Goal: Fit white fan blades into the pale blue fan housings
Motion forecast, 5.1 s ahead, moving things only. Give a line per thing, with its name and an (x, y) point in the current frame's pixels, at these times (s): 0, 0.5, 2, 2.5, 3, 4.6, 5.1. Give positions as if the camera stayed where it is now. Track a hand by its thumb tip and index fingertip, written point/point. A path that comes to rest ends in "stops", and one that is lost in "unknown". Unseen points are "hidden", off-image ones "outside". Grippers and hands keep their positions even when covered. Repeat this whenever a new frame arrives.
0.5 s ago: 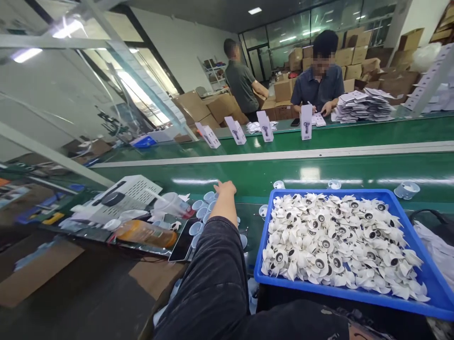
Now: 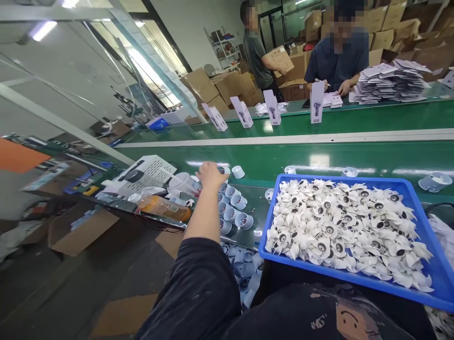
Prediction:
pale blue fan housing: (223, 171) (363, 272) (291, 238) (250, 167) (252, 162) (255, 188) (254, 188)
left hand: (226, 175)/(216, 165) (355, 286)/(366, 252) (311, 251)/(300, 225) (257, 164)/(250, 165) (266, 159)/(258, 163) (255, 191)/(251, 176) (240, 203)/(236, 194)

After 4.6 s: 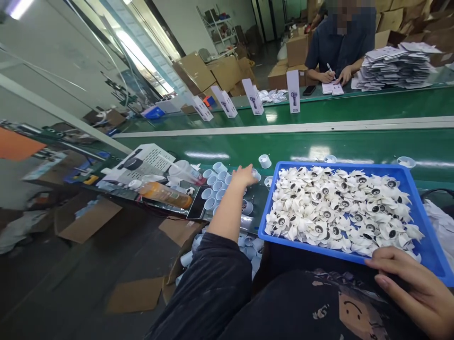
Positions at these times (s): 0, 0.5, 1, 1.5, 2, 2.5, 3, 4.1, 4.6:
pale blue fan housing: hidden hidden (286, 210) (383, 275) (391, 290) (285, 219) (305, 243) (314, 238) (263, 190)
white fan blade: hidden hidden hidden hidden hidden hidden (329, 217) hidden (266, 187)
left hand: (254, 179)/(250, 164) (239, 190)/(235, 182) (268, 224)/(264, 194) (410, 300)/(414, 276) (408, 312)/(411, 266) (290, 231)/(283, 207) (300, 261)/(314, 231) (327, 248)/(325, 221) (278, 201)/(271, 182)

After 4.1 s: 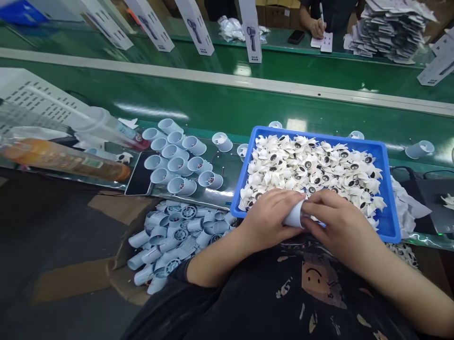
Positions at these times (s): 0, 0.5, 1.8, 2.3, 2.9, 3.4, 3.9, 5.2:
pale blue fan housing: (296, 214) (237, 160) (231, 122) (245, 124) stops
pale blue fan housing: (211, 179) (211, 179) hidden (212, 174) (370, 248) (371, 246) (273, 192) (310, 216)
left hand: (308, 225)/(309, 198) (257, 176)/(247, 151) (233, 126)/(229, 111) (208, 184)/(210, 168) (373, 266)/(369, 234) (368, 269)/(372, 227) (286, 203)/(276, 179) (313, 222)/(319, 202)
right hand: (307, 213)/(301, 216) (347, 237)/(333, 230) unknown

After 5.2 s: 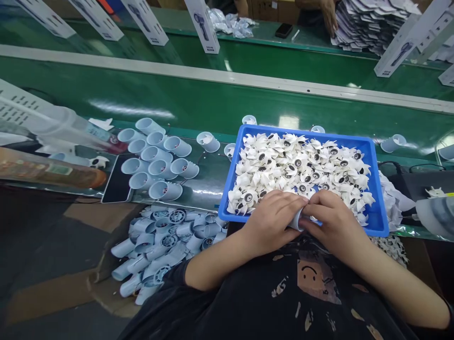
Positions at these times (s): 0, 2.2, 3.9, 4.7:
pale blue fan housing: (297, 218) (262, 124) stops
pale blue fan housing: hidden (333, 235) (276, 193) (281, 201)
translucent dispenser bottle with green cap: (438, 215) outside outside outside
left hand: (304, 222)/(309, 202) (353, 267)/(364, 228) (294, 202)/(290, 183) (292, 214)/(288, 186)

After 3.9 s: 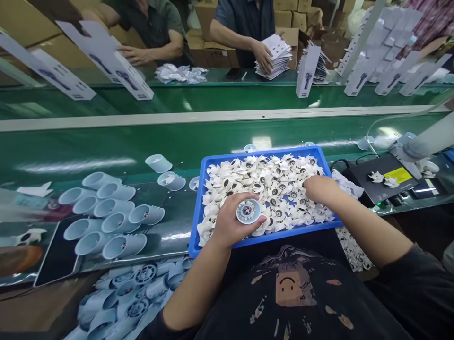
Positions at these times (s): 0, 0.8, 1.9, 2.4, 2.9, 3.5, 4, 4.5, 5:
pale blue fan housing: (248, 212) (254, 218) (197, 189) (172, 160) (157, 161) (150, 162) (165, 161) stops
pale blue fan housing: (147, 214) (147, 214) hidden hidden hidden hidden (156, 211) (208, 211) (297, 229)
translucent dispenser bottle with green cap: (431, 139) (431, 139) (431, 139) (431, 139) (431, 139) (431, 139) (431, 139) (431, 139) (413, 153)
white fan blade: hidden (289, 193) (190, 185) hidden hidden hidden hidden hidden hidden
left hand: (264, 215)/(256, 199) (263, 228)/(254, 202) (203, 193)/(186, 173) (210, 152)/(206, 146) (162, 164)/(141, 149) (163, 163)/(154, 158) (149, 220)/(149, 202) (218, 228)/(218, 193) (310, 249)/(310, 214)

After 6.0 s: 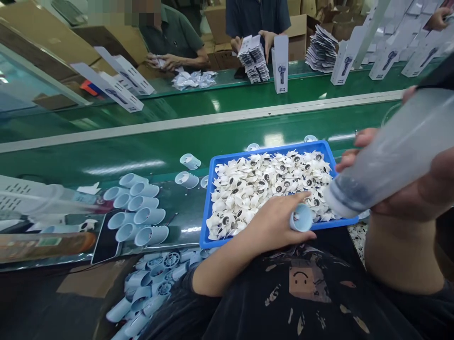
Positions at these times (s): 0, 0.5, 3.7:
pale blue fan housing: (301, 218) (234, 211) (144, 161)
translucent dispenser bottle with green cap: (397, 151) (410, 169) outside
left hand: (312, 237)/(309, 198) (255, 218)/(243, 197) (210, 212)/(210, 184)

